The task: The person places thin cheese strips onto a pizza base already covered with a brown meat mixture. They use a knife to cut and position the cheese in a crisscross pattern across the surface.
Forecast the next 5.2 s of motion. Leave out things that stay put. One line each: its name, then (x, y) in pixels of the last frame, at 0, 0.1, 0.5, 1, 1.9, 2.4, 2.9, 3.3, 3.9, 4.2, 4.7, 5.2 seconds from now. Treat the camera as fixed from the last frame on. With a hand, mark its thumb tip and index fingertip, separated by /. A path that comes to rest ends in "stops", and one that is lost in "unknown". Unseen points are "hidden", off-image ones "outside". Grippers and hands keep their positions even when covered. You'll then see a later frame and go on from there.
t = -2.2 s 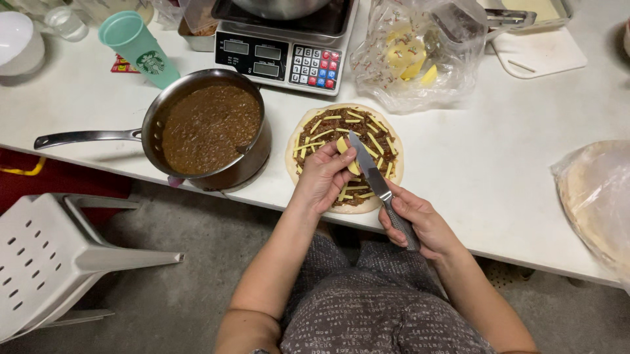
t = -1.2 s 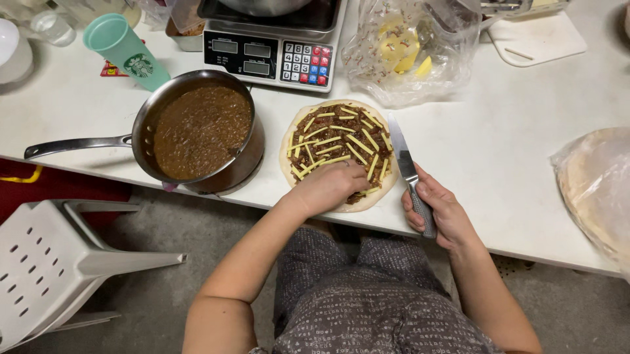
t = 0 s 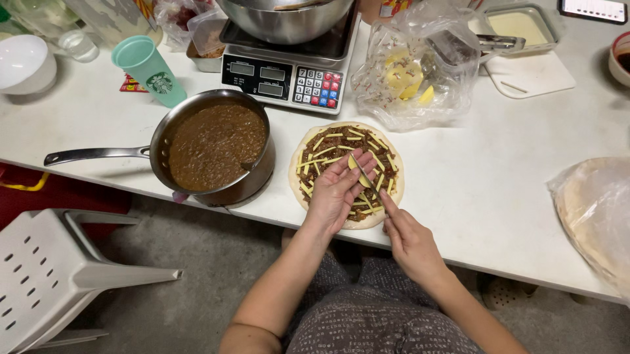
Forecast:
steel kitchen knife: (377, 193) (377, 192) (377, 191) (384, 212) (417, 197) (407, 203) (371, 193) (374, 193) (388, 211) (397, 208) (416, 195) (416, 197)
small yellow cheese slice: (358, 171) (358, 171) (358, 169) (353, 180) (332, 162) (320, 152) (349, 168) (353, 170) (353, 175) (350, 169) hidden hidden
left hand: (358, 168)/(361, 151) (358, 167)/(361, 151) (358, 167)/(361, 149) (357, 174)/(360, 165) (305, 145)/(317, 139) (324, 143)/(332, 137) (348, 167)/(354, 148) (352, 167)/(362, 152) (359, 171)/(365, 163) (363, 166)/(366, 164) (316, 115)/(323, 108) (321, 126)/(328, 113)
right hand: (386, 222)/(382, 190) (385, 222)/(381, 190) (389, 218)/(379, 188) (396, 222)/(383, 198) (427, 205)/(417, 181) (414, 213)/(407, 188) (380, 223)/(375, 191) (384, 223)/(377, 193) (397, 224)/(387, 197) (407, 219)/(397, 191) (424, 206)/(417, 179) (422, 206)/(415, 180)

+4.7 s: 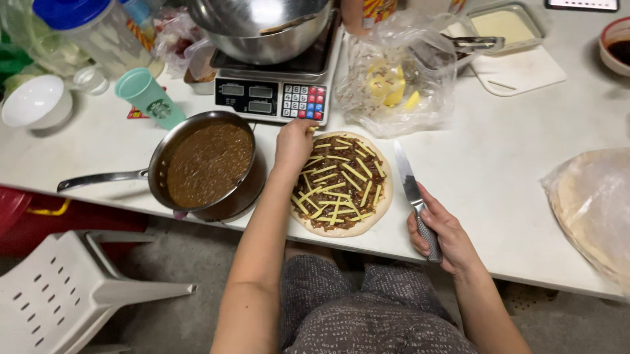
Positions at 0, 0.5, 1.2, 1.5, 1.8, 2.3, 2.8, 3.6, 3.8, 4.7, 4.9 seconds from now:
steel kitchen knife: (415, 201) (415, 202) (377, 201) (376, 197) (375, 197) (405, 194) (408, 197) (376, 211) (400, 201) (418, 199) (416, 199)
small yellow cheese slice: hidden hidden (346, 169) (353, 168) (353, 168) (339, 145) (342, 157) (347, 176) (352, 146) hidden hidden
left hand: (312, 128)/(319, 120) (318, 138)/(324, 125) (343, 166)/(352, 150) (353, 169)/(360, 152) (354, 169)/(360, 153) (341, 150)/(342, 142) (341, 137)/(340, 132) (348, 172)/(352, 163) (356, 157)/(351, 148) (392, 104)/(407, 97) (420, 90)/(423, 93)
right hand: (423, 211)/(416, 184) (421, 211)/(414, 185) (386, 226)/(382, 193) (385, 224)/(380, 191) (384, 223)/(379, 191) (407, 217)/(407, 185) (410, 214)/(411, 184) (386, 223)/(376, 197) (408, 214)/(402, 185) (420, 213)/(423, 183) (418, 215)/(422, 185)

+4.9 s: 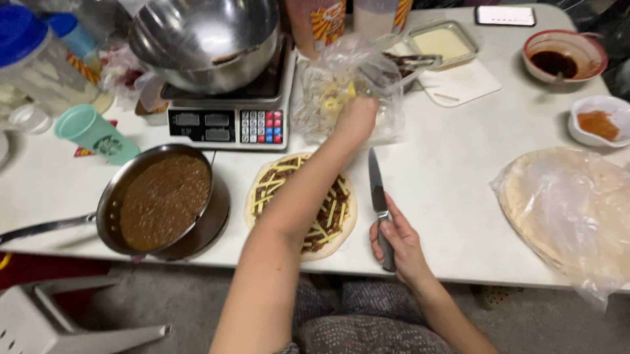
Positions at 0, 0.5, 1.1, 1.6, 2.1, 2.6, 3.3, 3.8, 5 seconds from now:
steel kitchen knife: (381, 208) (381, 212) (385, 206) (340, 210) (343, 210) (349, 203) (389, 209) (346, 231) (332, 219)
yellow cheese wedge: (358, 122) (341, 135) (321, 151) (307, 182) (313, 183) (321, 178) (350, 141) (369, 115) (369, 115)
left hand: (372, 105)/(375, 107) (379, 105)/(379, 102) (322, 155)/(316, 139) (314, 187)/(306, 171) (322, 189)/(317, 174) (333, 187)/(329, 169) (376, 108)/(378, 83) (313, 199)/(322, 183) (309, 202)/(308, 190)
right hand: (384, 224)/(385, 195) (383, 225)/(383, 195) (387, 221)/(389, 191) (353, 238)/(346, 208) (352, 235)/(345, 204) (359, 228)/(352, 199) (390, 233)/(395, 201) (357, 242)/(341, 214) (345, 245)/(334, 216)

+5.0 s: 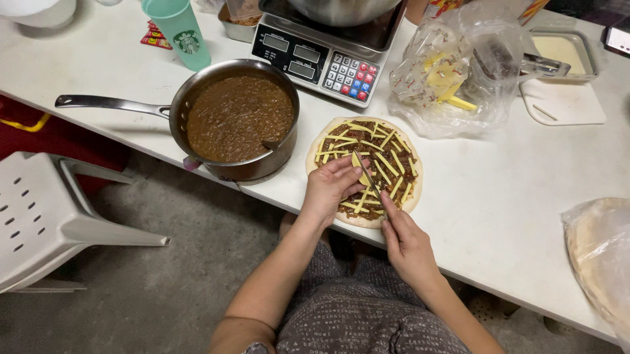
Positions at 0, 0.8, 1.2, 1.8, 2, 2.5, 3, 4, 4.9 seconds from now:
steel kitchen knife: (379, 195) (379, 195) (382, 200) (413, 203) (436, 197) (438, 200) (406, 196) (390, 183) (448, 200)
thin yellow cheese slice: (360, 170) (361, 170) (356, 169) (360, 158) (361, 157) (365, 156) (368, 154) (372, 156) hidden
left hand: (358, 170)/(359, 158) (361, 170)/(363, 158) (353, 167)/(358, 158) (375, 160)/(376, 155) (384, 145)/(385, 139) (389, 144)/(389, 141) (370, 150)/(381, 139) (373, 153)/(385, 140) (400, 164)/(402, 157)
right hand: (383, 224)/(383, 192) (384, 221)/(381, 191) (386, 222)/(389, 187) (419, 217)/(412, 188) (439, 211)/(436, 181) (441, 212)/(440, 184) (406, 218)/(412, 188) (392, 213)/(392, 183) (448, 211)/(450, 184)

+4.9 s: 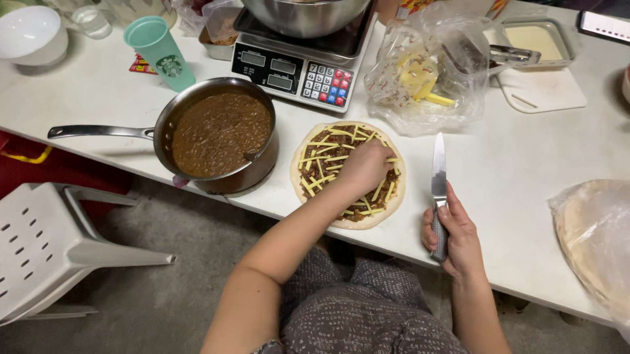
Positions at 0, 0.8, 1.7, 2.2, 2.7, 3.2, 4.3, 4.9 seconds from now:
steel kitchen knife: (439, 197) (404, 194) (390, 183) (404, 202) (444, 197) (443, 199) (377, 186) (420, 181)
thin yellow cheese slice: hidden (375, 156) (375, 158) (369, 152) hidden hidden (358, 155) hidden
left hand: (390, 165)/(392, 158) (372, 156)/(381, 144) (371, 156)/(378, 143) (381, 158)/(385, 150) (393, 181)/(398, 177) (382, 174)/(392, 169) (357, 154)/(370, 137) (376, 168)/(384, 157)
right hand: (440, 208)/(441, 180) (403, 218)/(410, 187) (395, 209)/(392, 181) (413, 218)/(403, 186) (448, 210)/(443, 180) (447, 211)/(443, 182) (381, 212)/(379, 182) (416, 200)/(423, 170)

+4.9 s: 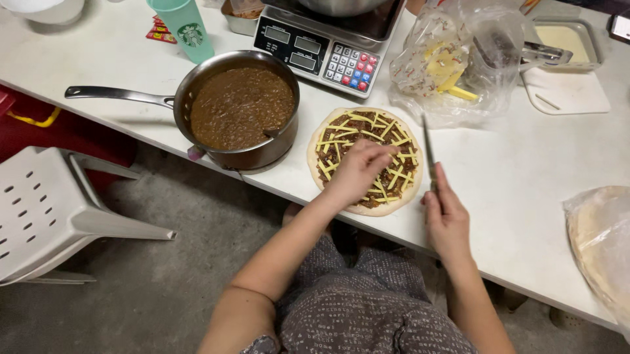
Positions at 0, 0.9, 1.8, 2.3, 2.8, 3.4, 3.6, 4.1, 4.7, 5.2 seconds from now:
steel kitchen knife: (433, 175) (436, 183) (424, 170) (437, 181) (474, 178) (470, 182) (471, 179) (475, 177) (387, 177) (390, 177)
yellow cheese wedge: (464, 93) (464, 93) (464, 93) (464, 93) (464, 93) (468, 96) (470, 97) (473, 99) (370, 149) (375, 154)
left hand: (390, 158)/(399, 148) (386, 148)/(397, 134) (366, 121)/(369, 116) (353, 131)/(352, 130) (437, 108)/(452, 106) (467, 95)/(464, 96) (465, 95)/(463, 95) (459, 96)/(465, 91) (367, 151)/(371, 139) (375, 153)/(380, 139)
right hand: (427, 194)/(437, 164) (435, 204)/(441, 171) (431, 187)/(424, 155) (441, 194)/(440, 165) (465, 190)/(486, 168) (458, 197)/(480, 174) (461, 192)/(481, 170) (463, 191)/(484, 169) (391, 206)/(394, 177) (392, 206)/(393, 177)

